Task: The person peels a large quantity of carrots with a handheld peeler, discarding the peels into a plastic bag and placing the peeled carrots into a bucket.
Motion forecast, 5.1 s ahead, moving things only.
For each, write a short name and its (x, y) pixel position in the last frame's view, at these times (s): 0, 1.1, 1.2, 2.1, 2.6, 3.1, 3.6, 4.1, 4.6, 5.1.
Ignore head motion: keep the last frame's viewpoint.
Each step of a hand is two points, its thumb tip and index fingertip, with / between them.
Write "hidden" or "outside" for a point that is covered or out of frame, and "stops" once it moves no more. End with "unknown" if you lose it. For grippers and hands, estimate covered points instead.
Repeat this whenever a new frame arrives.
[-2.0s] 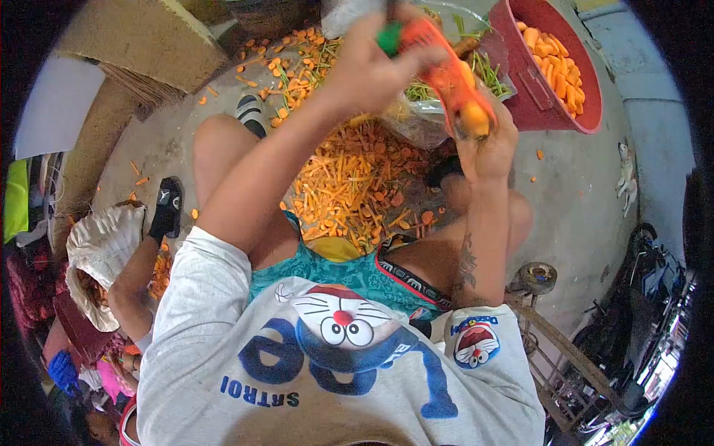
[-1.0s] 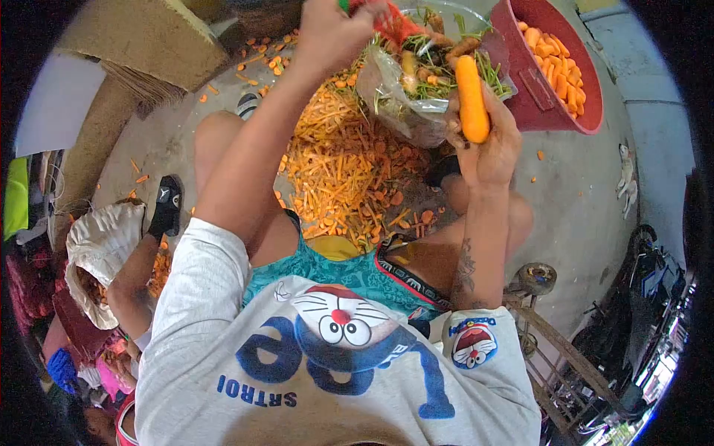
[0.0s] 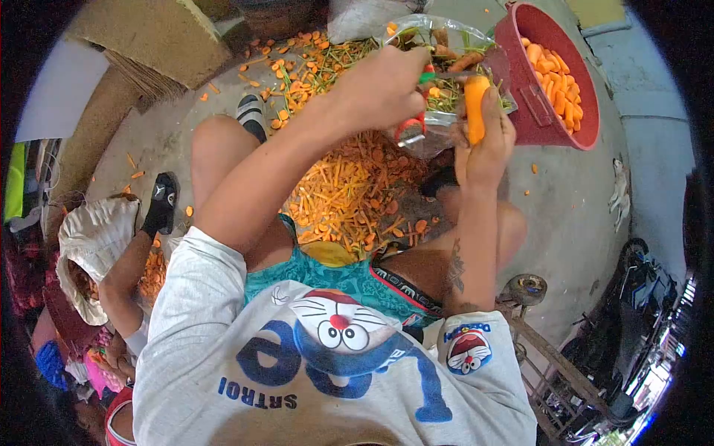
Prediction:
red-orange handheld peeler: (411, 123) (311, 65) (306, 65) (372, 115) (369, 124) (384, 114) (358, 97) (355, 110) (416, 47) (444, 75)
green-handled knife: (435, 76) (320, 11) (316, 9) (377, 50) (408, 78) (409, 67) (383, 49) (389, 62) (362, 8) (400, 35)
tapered carrot: hidden hidden hidden (432, 117) (445, 104) (461, 97) (483, 96) (466, 99) (465, 103) (469, 107)
left hand: (413, 88)/(415, 67) (302, 27)/(305, 20) (298, 25)/(300, 19) (390, 81)/(388, 72) (392, 91)/(385, 80) (392, 76)/(386, 65) (371, 62)/(364, 50) (370, 74)/(363, 66) (408, 29)/(400, 26) (439, 61)/(430, 49)
right hand: (491, 94)/(464, 88) (440, 44)/(438, 37) (437, 49)/(439, 42) (427, 93)/(425, 95) (433, 106)/(456, 90) (451, 101)/(473, 84) (461, 94)/(487, 84) (450, 101)/(469, 90) (481, 90)/(457, 75) (489, 92)/(464, 76)

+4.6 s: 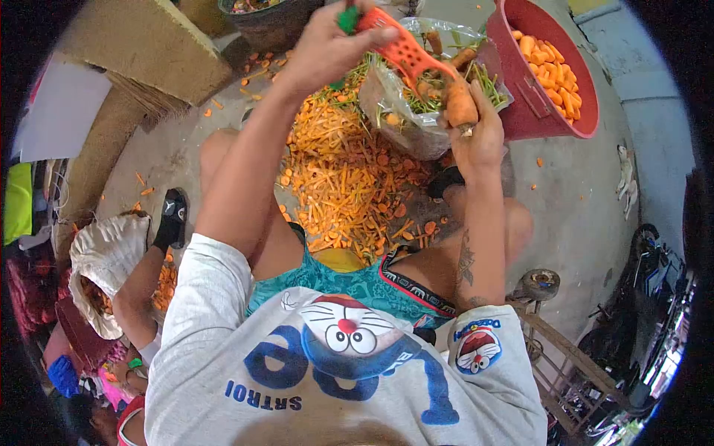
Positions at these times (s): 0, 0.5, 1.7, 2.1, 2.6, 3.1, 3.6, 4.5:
red-orange handheld peeler: (404, 51) (434, 76) (385, 27) (378, 21) (434, 95) (380, 24) (434, 84) (402, 43)
green-handled knife: (348, 18) (387, 41) (325, 14) (312, 9) (386, 52) (318, 15) (381, 51) (345, 16)
tapered carrot: (460, 101) (463, 105) (452, 107) (453, 107) (455, 119) (452, 107) (460, 115) (460, 106)
left hand: (395, 34)/(387, 32) (428, 62)/(418, 52) (370, 4)/(362, 9) outside/(348, 2) (416, 58)/(404, 45) outside/(358, 6) (436, 70)/(428, 58) (398, 29)/(385, 23)
right hand: (474, 87)/(449, 75) (481, 89)/(456, 74) (471, 96)/(445, 75) (465, 101)/(437, 81) (468, 92)/(444, 72) (468, 97)/(438, 77) (472, 91)/(446, 78) (475, 96)/(440, 80)

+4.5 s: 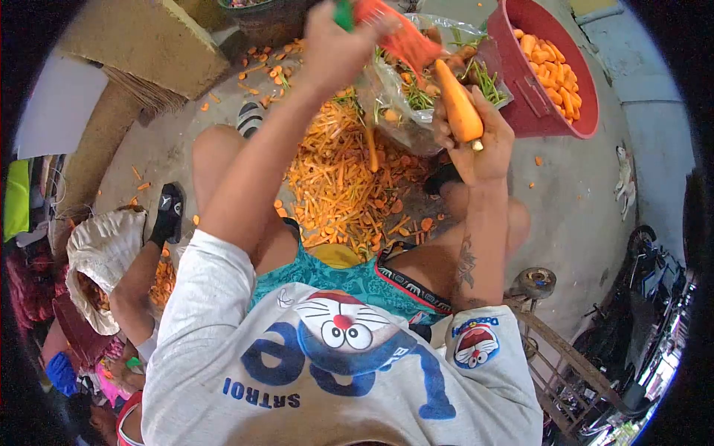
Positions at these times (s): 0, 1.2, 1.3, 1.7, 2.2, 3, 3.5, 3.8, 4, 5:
red-orange handheld peeler: (402, 39) (422, 61) (386, 27) (390, 29) (438, 91) (378, 120) (398, 149) (356, 129) (349, 103) (325, 81)
green-handled knife: (344, 11) (368, 29) (321, 13) (331, 11) (388, 59) (397, 68) (430, 94) (391, 76) (366, 52) (343, 29)
tapered carrot: (459, 104) (462, 113) (457, 103) (458, 101) (464, 115) (475, 91) (449, 106) (448, 115) (557, 88) hidden
carrot with green stem: (463, 55) (463, 55) (463, 55) (463, 55) (463, 55) (463, 55) (463, 55) (463, 55) (463, 55) (445, 27)
left hand: (397, 24)/(384, 19) (430, 61)/(418, 44) (367, 5)/(359, 9) (372, 22)/(357, 12) (432, 77)/(423, 55) (387, 82)/(382, 70) (401, 106)/(408, 85) (385, 96)/(380, 85) (358, 67)/(349, 62) (326, 46)/(324, 38)
right hand: (475, 94)/(439, 77) (478, 93)/(446, 77) (481, 98)/(446, 80) (482, 101)/(443, 79) (481, 88)/(454, 73) (514, 94)/(486, 68) (435, 95)/(436, 103) (443, 111)/(436, 111) (584, 96)/(551, 71) (455, 36)/(456, 32)

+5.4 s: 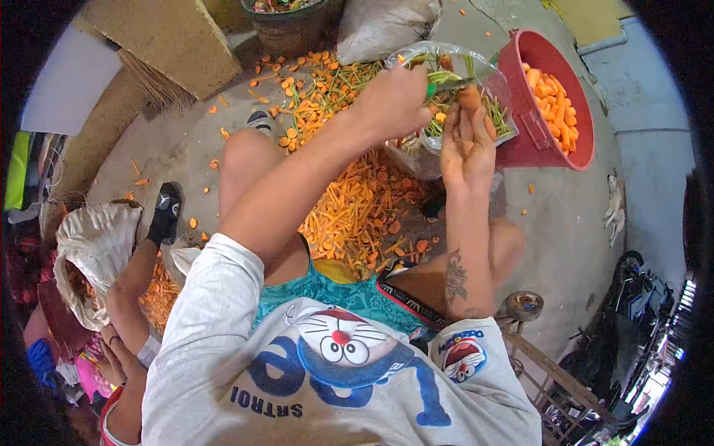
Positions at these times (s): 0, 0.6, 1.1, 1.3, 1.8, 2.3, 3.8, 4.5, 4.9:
red-orange handheld peeler: (404, 136) (418, 143) (417, 109) (418, 63) (411, 52) (454, 118) (428, 74) (436, 86) (419, 59)
green-handled knife: (438, 88) (435, 101) (407, 74) (368, 31) (358, 23) (410, 69) (380, 40) (389, 51) (362, 31)
carrot with green stem: (474, 108) (492, 114) (477, 118) (488, 125) (472, 130) (478, 150) (468, 136) (470, 142) (463, 134)
left hand: (420, 107)/(412, 89) (426, 114)/(421, 99) (415, 88)/(407, 76) (414, 47)/(403, 43) (400, 37)/(393, 35) (439, 74)/(430, 64) (427, 51)/(414, 47) (430, 67)/(417, 56) (409, 32)/(399, 31)
right hand: (484, 109)/(479, 101) (497, 118)/(492, 108) (494, 121)/(484, 112) (499, 122)/(482, 113) (488, 127)/(459, 105) (488, 122)/(462, 105) (481, 125)/(458, 111) (488, 127)/(464, 110) (478, 124)/(453, 107)

